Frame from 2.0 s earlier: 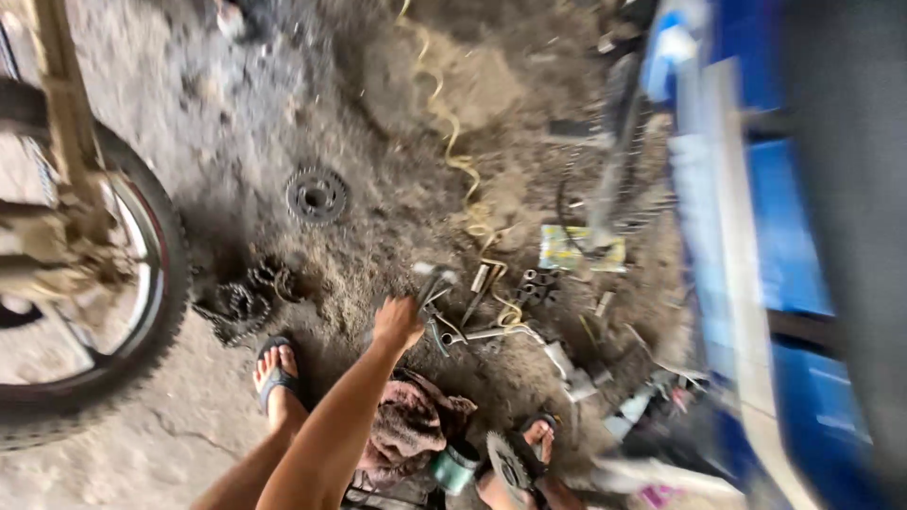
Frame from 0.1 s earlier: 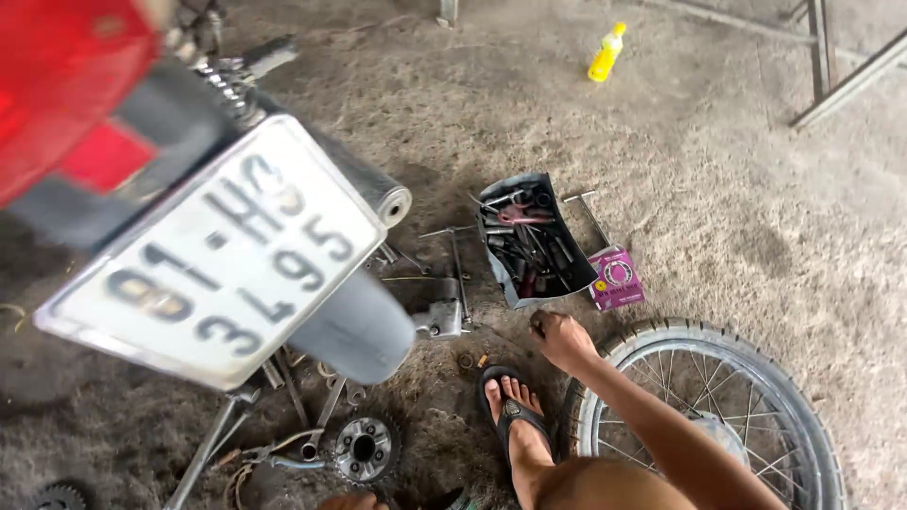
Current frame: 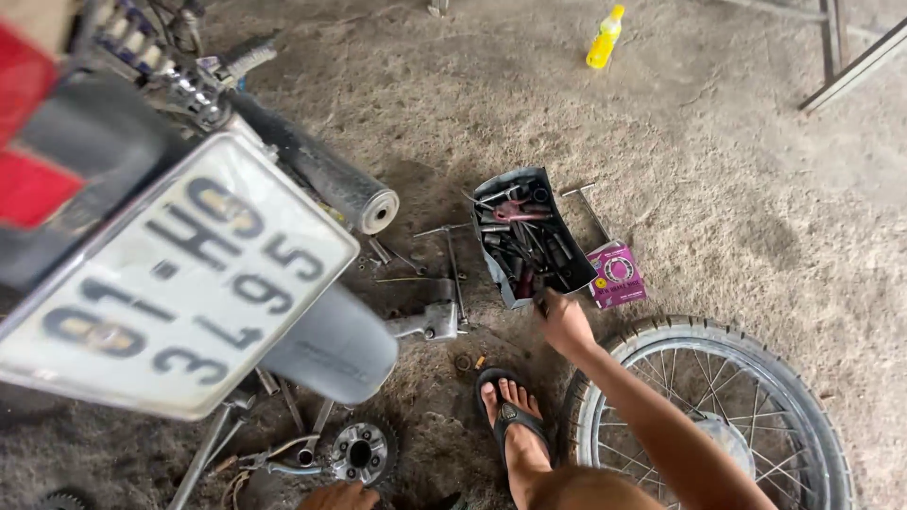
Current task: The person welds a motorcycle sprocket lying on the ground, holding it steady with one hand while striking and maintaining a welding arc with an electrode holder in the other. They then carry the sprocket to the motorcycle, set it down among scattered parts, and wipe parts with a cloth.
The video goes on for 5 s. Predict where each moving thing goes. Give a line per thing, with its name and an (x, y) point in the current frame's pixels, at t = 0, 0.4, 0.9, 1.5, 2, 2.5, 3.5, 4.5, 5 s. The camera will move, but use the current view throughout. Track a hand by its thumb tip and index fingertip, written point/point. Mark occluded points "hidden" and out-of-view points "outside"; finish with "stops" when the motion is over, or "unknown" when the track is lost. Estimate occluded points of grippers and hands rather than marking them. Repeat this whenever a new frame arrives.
dark steel socket: hidden hidden hidden hidden hidden (372, 427) (356, 452) (362, 452) (365, 451)
right hand: (532, 311)/(539, 302) (517, 256)/(517, 246) (516, 232)/(517, 220) (564, 251)/(556, 235) (567, 264)/(575, 256) (389, 421)/(380, 406) (373, 461)/(361, 440) (383, 397)/(381, 385) (390, 399)/(388, 388)

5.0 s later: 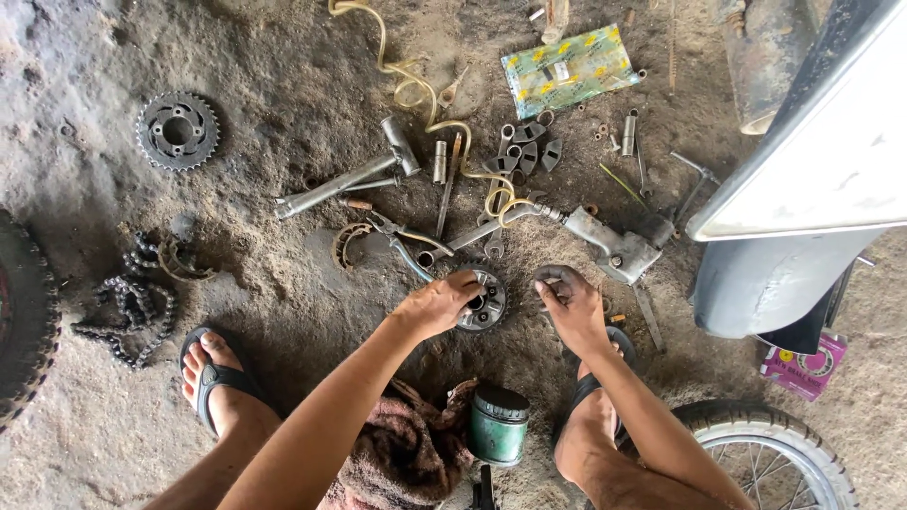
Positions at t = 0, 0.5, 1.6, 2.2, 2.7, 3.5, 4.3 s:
steel hammer: (361, 173) (361, 173) (361, 173) (361, 173) (383, 171) (512, 317) (492, 319)
left hand: (431, 293)/(454, 297) (471, 305)/(480, 287) (397, 259)/(399, 253) (359, 230)/(362, 210) (381, 236)/(373, 225) (478, 316)/(477, 293) (473, 318)/(476, 297)
right hand: (539, 285)/(542, 272) (529, 290)/(530, 278) (486, 309)/(472, 295) (491, 311)/(484, 290) (521, 267)/(529, 243) (541, 348)/(551, 334) (525, 352)/(525, 319)

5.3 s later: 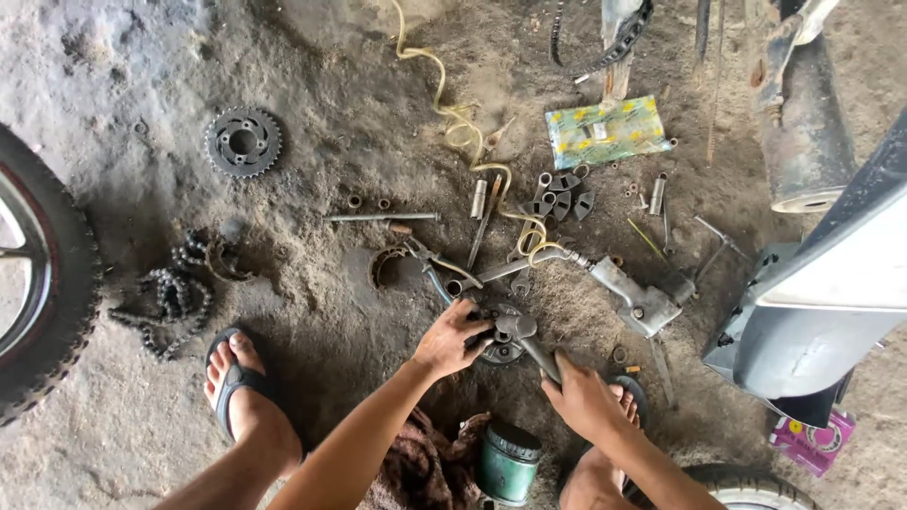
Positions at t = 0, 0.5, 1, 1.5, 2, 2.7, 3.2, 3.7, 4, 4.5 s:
sprocket with hub: (497, 333) (501, 333) (522, 326) (524, 339) (500, 354) (498, 300) (447, 345) stops
steel hammer: (531, 344) (540, 351) (608, 371) (563, 373) (564, 364) (620, 349) (607, 342) stops
left hand: (492, 344)/(496, 321) (501, 369)/(497, 294) (524, 366)/(505, 281) (518, 384)/(510, 300) (498, 385)/(498, 315) (504, 333)/(489, 274) (358, 214)/(367, 207) (473, 285)/(478, 281) (492, 334)/(519, 298) (356, 225)/(324, 156)
right hand: (548, 383)/(555, 363) (552, 382)/(563, 372) (593, 388)/(596, 376) (583, 402)/(590, 390) (569, 410)/(579, 396) (597, 377)/(609, 395) (587, 376)/(598, 389) (605, 351)/(609, 331) (614, 358)/(621, 335) (626, 369)/(634, 357)

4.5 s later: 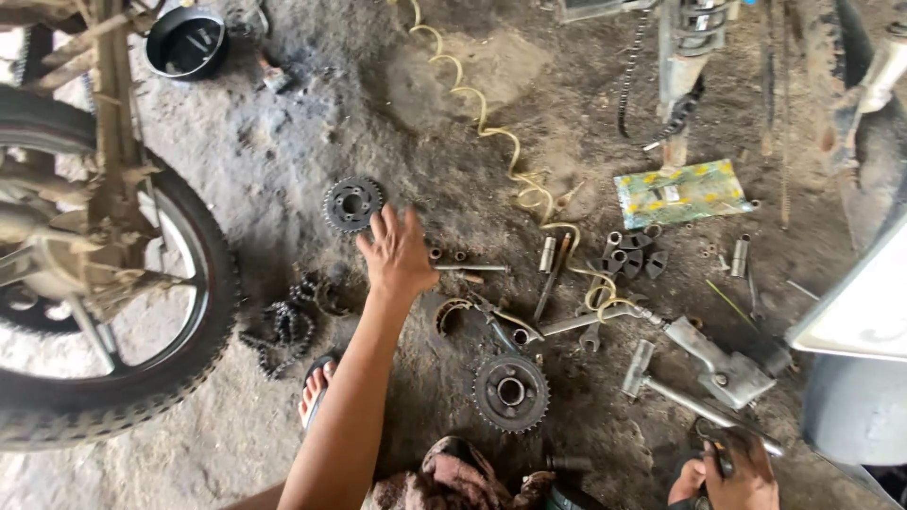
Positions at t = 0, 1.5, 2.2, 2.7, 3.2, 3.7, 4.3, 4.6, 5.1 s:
sprocket with hub: (510, 392) (510, 392) (510, 392) (516, 392) (524, 125) (328, 293) (384, 340) (384, 354) (419, 327)
blue-handled pliers: (497, 320) (494, 329) (416, 284) stops
left hand: (435, 273)/(414, 216) (495, 309)/(509, 306) (505, 358)/(496, 343) (514, 365)/(504, 344) (447, 42)/(458, 38) (202, 180)/(248, 127) (232, 266)/(250, 206) (176, 323)/(196, 260) (367, 304)/(375, 260)
right hand: (709, 447)/(717, 434) (654, 452)/(660, 437) (593, 458)/(593, 455) (613, 452)/(620, 443) (653, 180)/(582, 195) (553, 63)/(431, 115) (554, 144)/(452, 178) (557, 149)/(465, 179) (542, 234)/(519, 252)

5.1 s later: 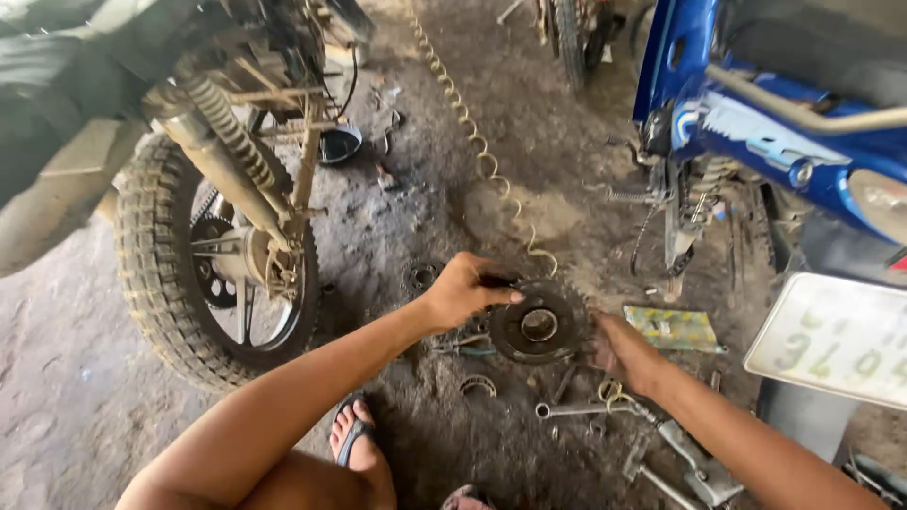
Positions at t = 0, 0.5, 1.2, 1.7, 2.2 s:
sprocket with hub: (539, 323) (518, 384) (532, 389) (524, 372) (524, 372)
left hand: (517, 301)/(520, 282) (493, 358)/(483, 365) (506, 383)/(496, 382) (469, 399)/(466, 393) (437, 424)/(452, 406)
right hand: (600, 301)/(576, 316) (552, 383)/(554, 388) (564, 400)/(566, 397) (522, 509)/(518, 486) unknown

